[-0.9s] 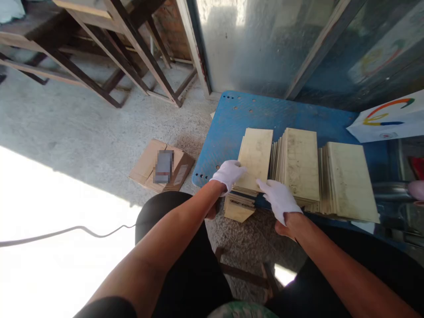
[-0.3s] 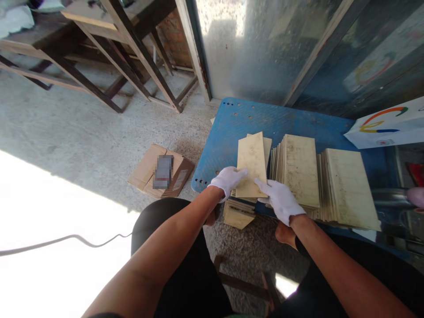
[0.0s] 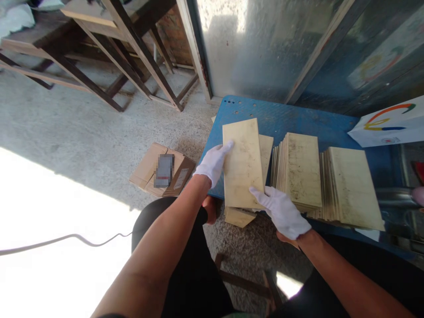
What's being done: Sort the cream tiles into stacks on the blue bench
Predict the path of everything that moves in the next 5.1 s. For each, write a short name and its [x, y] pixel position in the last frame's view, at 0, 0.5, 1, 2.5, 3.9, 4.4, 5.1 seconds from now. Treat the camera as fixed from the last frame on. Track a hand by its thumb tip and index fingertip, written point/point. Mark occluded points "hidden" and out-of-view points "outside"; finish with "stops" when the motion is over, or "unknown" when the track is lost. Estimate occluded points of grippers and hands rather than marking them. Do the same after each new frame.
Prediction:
cream rectangular tile: [242, 163] [254, 181] [260, 194] [237, 219] [245, 218] [245, 218] hidden
cream rectangular tile: [266, 155] [266, 155] [266, 155] [266, 155] [261, 161] [259, 159] [243, 170]
left hand: [234, 141]/[238, 149] [254, 149]/[260, 165] [272, 176]/[268, 189] [255, 171]/[251, 172] unknown
right hand: [252, 191]/[247, 187] [276, 173]/[271, 170] [275, 193]/[274, 195] [243, 223]/[246, 223] [257, 184]/[262, 194] [250, 182]/[253, 186] [241, 216]/[239, 213]

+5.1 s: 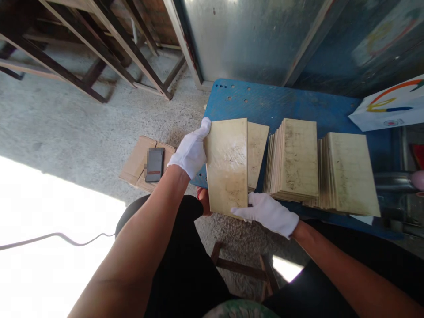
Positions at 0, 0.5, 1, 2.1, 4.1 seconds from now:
cream rectangular tile: [227, 166] [249, 182] [241, 194] [226, 215] [235, 211]
left hand: [213, 116]/[222, 128] [255, 142]/[245, 160] [265, 160]/[256, 176] [265, 159]/[256, 174] [242, 159]/[243, 162]
right hand: [232, 212]/[231, 207] [267, 165]/[269, 174] [266, 184]/[273, 191] [237, 221]/[243, 221] [251, 172]/[251, 177]

